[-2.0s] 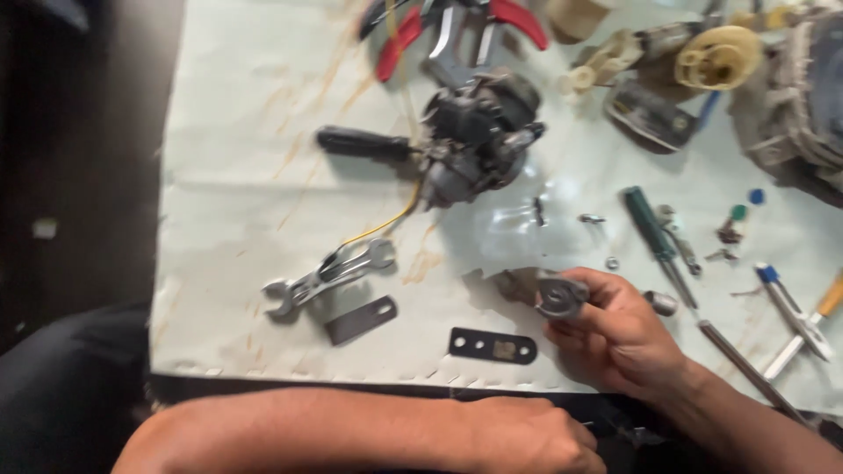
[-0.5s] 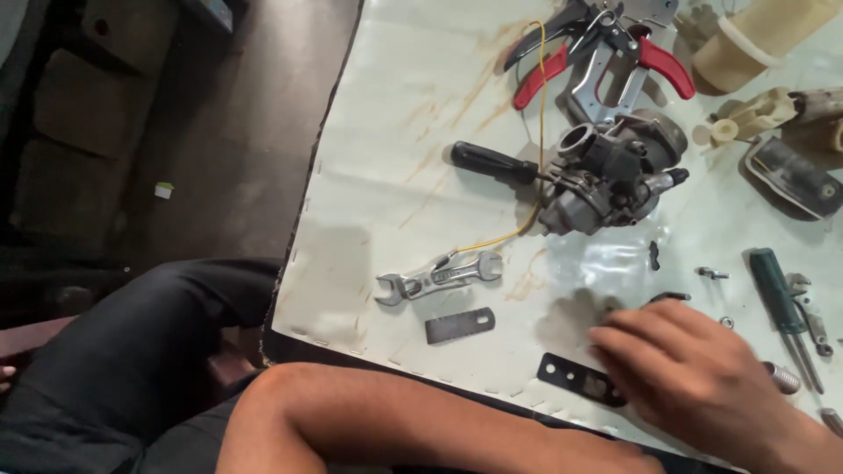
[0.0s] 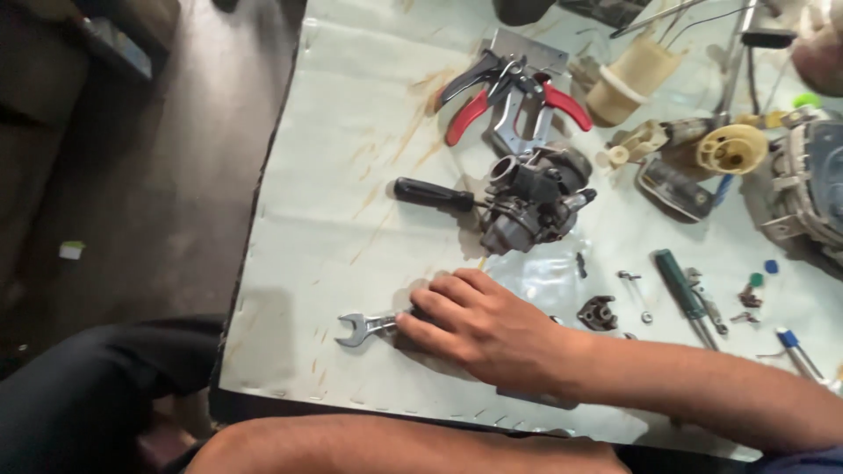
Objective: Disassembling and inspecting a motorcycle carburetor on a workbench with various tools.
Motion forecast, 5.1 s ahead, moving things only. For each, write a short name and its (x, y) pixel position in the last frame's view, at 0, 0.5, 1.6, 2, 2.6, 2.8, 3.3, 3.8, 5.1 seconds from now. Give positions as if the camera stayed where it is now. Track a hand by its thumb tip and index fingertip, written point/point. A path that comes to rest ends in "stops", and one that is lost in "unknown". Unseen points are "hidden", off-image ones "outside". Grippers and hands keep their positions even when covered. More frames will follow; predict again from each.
motorcycle carburetor: (535, 200) (535, 200) (534, 225) (537, 172) outside outside outside outside outside
black-handled screwdriver: (444, 198) (444, 198) (444, 198) (444, 198) (444, 198) (430, 209) (456, 234) stops
metal staple gun with red handle: (529, 99) (529, 99) (529, 99) (529, 99) (529, 99) (529, 99) (523, 103) (512, 95) (512, 95)
red and black pliers: (481, 90) (481, 90) (481, 90) (481, 90) (481, 90) (481, 90) (479, 83) (466, 77) (466, 77)
right hand: (445, 347)/(406, 313) (564, 379)/(541, 348) (711, 343)/(731, 324) (712, 330)/(731, 310) (519, 276)/(512, 237) (472, 241)/(457, 204) (503, 190)/(515, 150) (536, 174)/(519, 150) (733, 82)/(785, 34)

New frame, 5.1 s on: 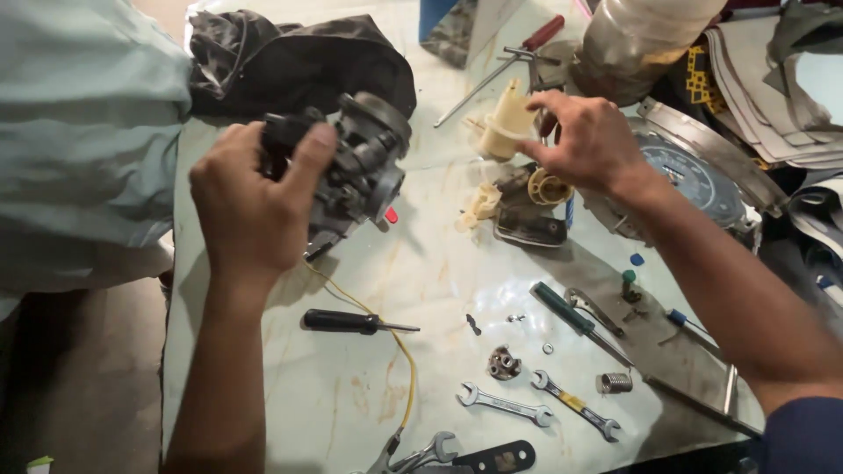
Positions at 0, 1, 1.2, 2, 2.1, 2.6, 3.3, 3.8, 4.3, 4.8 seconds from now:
motorcycle carburetor: (340, 169) (414, 246) (420, 247) (440, 288) stops
small metal shaft: hidden hidden hidden hidden (496, 384) (504, 400) (529, 425) (522, 417) (514, 398) (518, 396)
left hand: (316, 123)/(296, 155) (417, 245)/(376, 236) (414, 257)/(373, 234) (523, 410)/(517, 393) (503, 404)/(490, 384) (501, 409)/(506, 391) (533, 435)/(529, 418) (525, 421)/(519, 409) (512, 411)/(504, 381) (520, 405)/(511, 383)
right hand: (519, 148)/(533, 108) (561, 230)/(555, 196) (630, 285)/(626, 258) (634, 389)/(642, 380) (635, 392)/(643, 382) (595, 417)/(583, 398) (600, 434)/(588, 415) (714, 328)/(715, 313) (678, 391)/(671, 371) (683, 394)/(673, 378)

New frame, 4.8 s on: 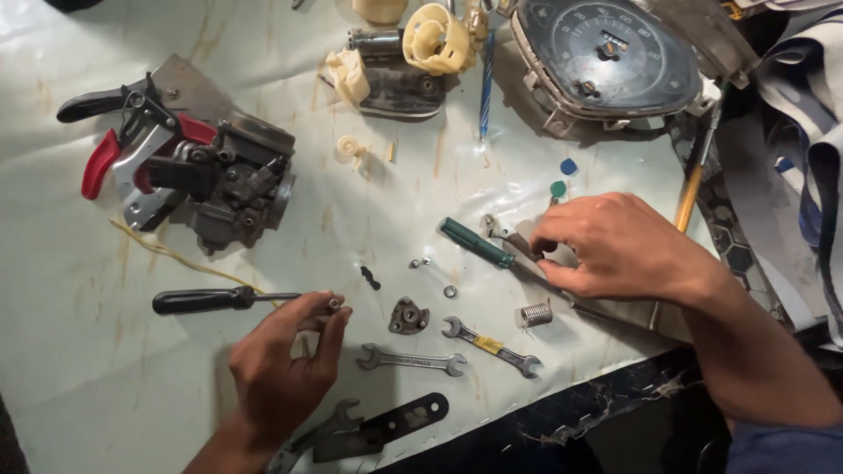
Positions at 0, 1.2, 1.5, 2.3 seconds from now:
left hand: (346, 310)/(325, 291) (366, 349)/(343, 330) (274, 327)/(242, 315) outside/(302, 422)
right hand: (543, 264)/(537, 246) (503, 302)/(498, 275) (575, 282)/(555, 263) (491, 410)/(478, 386)

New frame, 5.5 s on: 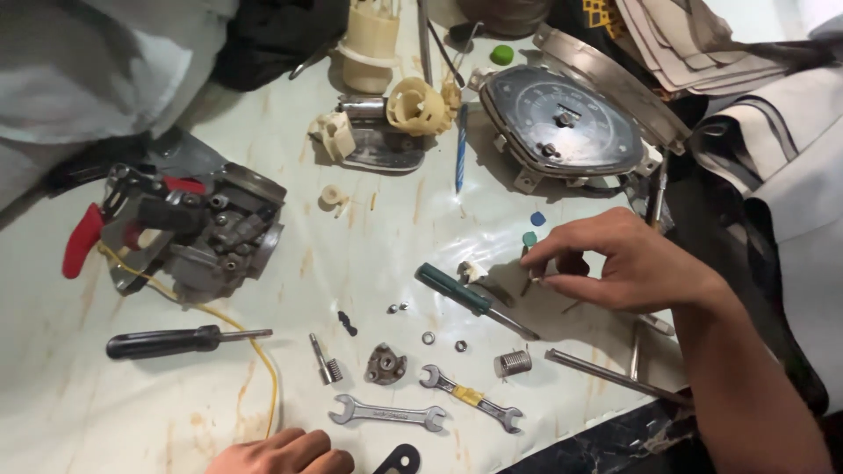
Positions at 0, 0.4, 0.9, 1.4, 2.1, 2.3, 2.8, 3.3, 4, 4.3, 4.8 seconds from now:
green-handled screwdriver: (472, 300) (472, 300) (472, 300) (472, 300) (505, 236) (506, 215) (449, 244) stops
small metal lever arm: (485, 282) (485, 282) (483, 282) (492, 267) (463, 264) stops
small coil spring: (335, 370) (335, 370) (335, 370) (335, 370) (335, 370) (335, 370) (335, 370) (335, 370) (335, 370) (305, 376) (265, 363)
left hand: outside/(329, 469) outside/(329, 463) outside/(334, 465) outside/(334, 462) (353, 470)/(337, 453) (351, 467)/(338, 448) outside/(337, 470) (346, 473)/(322, 469) (301, 398)/(281, 368) (305, 401)/(291, 383) (252, 387)/(228, 373)
right hand: (550, 284)/(528, 263) (544, 288)/(531, 280) (509, 312)/(490, 283) (508, 287)/(494, 269) (511, 274)/(510, 252) (516, 238)/(521, 219) (470, 320)/(469, 303) (460, 359)/(450, 341) (467, 350)/(442, 325) (460, 346)/(436, 322) (468, 346)/(442, 322)

